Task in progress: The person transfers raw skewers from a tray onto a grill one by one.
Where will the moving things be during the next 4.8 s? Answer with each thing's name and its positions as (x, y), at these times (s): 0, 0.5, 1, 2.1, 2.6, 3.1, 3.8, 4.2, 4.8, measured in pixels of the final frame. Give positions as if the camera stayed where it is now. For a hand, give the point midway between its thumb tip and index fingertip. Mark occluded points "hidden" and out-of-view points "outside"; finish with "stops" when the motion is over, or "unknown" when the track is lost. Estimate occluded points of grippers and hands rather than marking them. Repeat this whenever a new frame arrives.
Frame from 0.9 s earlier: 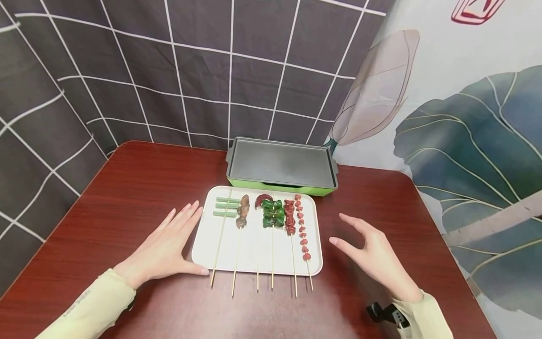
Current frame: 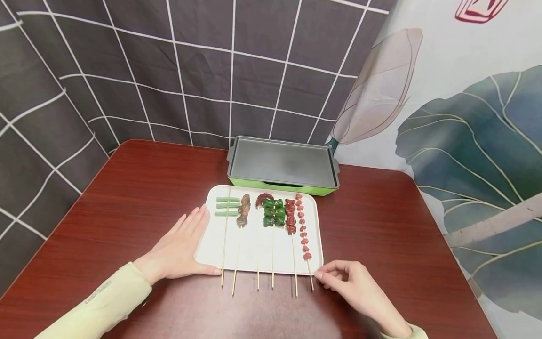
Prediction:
skewer of small red sausages: (304, 232) (304, 232) (303, 232) (318, 232) (322, 226) (336, 189) (334, 178) (330, 173) (328, 175)
right hand: (322, 278) (314, 286) (312, 287) (332, 280) (342, 277) (347, 233) (344, 212) (339, 201) (341, 205)

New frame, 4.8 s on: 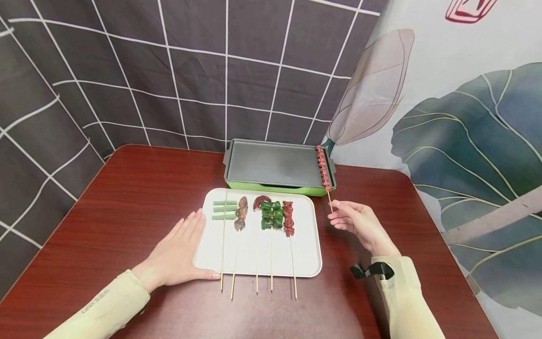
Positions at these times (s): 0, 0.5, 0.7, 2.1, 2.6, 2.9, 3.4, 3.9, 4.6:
red meat skewer: (290, 233) (290, 233) (290, 233) (289, 232) (290, 232) (291, 231) (291, 232) (293, 226) (306, 183)
right hand: (338, 205) (334, 234) (331, 247) (300, 290) (302, 286) (302, 285) (305, 286) (309, 285) (319, 236)

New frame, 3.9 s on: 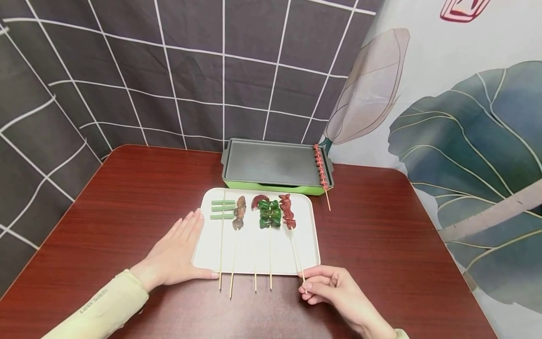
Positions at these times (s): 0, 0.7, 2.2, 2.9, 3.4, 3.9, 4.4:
red meat skewer: (291, 225) (304, 182) (305, 165) stops
right hand: (308, 283) (317, 235) (320, 198) (319, 201) (309, 218) (283, 245) (271, 255)

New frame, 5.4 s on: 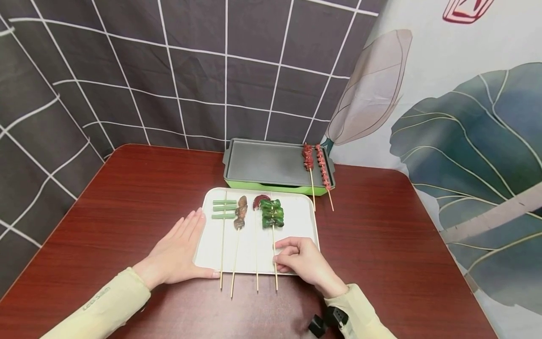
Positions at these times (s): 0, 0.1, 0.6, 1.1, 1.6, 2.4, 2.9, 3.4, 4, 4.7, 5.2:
green pepper skewer: (273, 223) (273, 221) (272, 219) (284, 187) (293, 155) (295, 163) stops
right hand: (277, 254) (277, 254) (278, 251) (291, 220) (299, 177) (300, 180) (296, 185) (280, 214) (263, 241) (258, 249) (258, 249)

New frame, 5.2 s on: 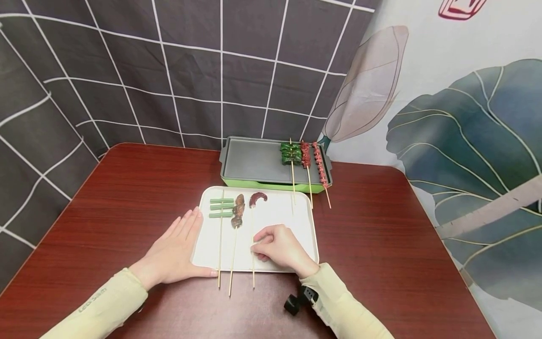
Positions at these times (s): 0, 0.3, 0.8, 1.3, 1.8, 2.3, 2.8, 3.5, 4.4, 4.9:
curled octopus tentacle skewer: (252, 236) (256, 234) (260, 232) (260, 229) (262, 221) (268, 203) (274, 177) (276, 173) (270, 171) (268, 172)
right hand: (255, 248) (259, 244) (265, 243) (266, 242) (268, 237) (274, 212) (279, 182) (279, 174) (273, 176) (271, 178)

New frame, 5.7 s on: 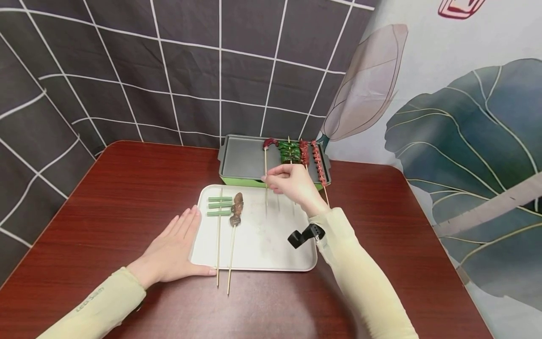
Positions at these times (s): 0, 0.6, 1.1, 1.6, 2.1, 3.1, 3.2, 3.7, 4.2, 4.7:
right hand: (268, 177) (259, 196) (252, 217) (245, 232) (238, 244) (233, 249) (233, 249) (235, 247) stops

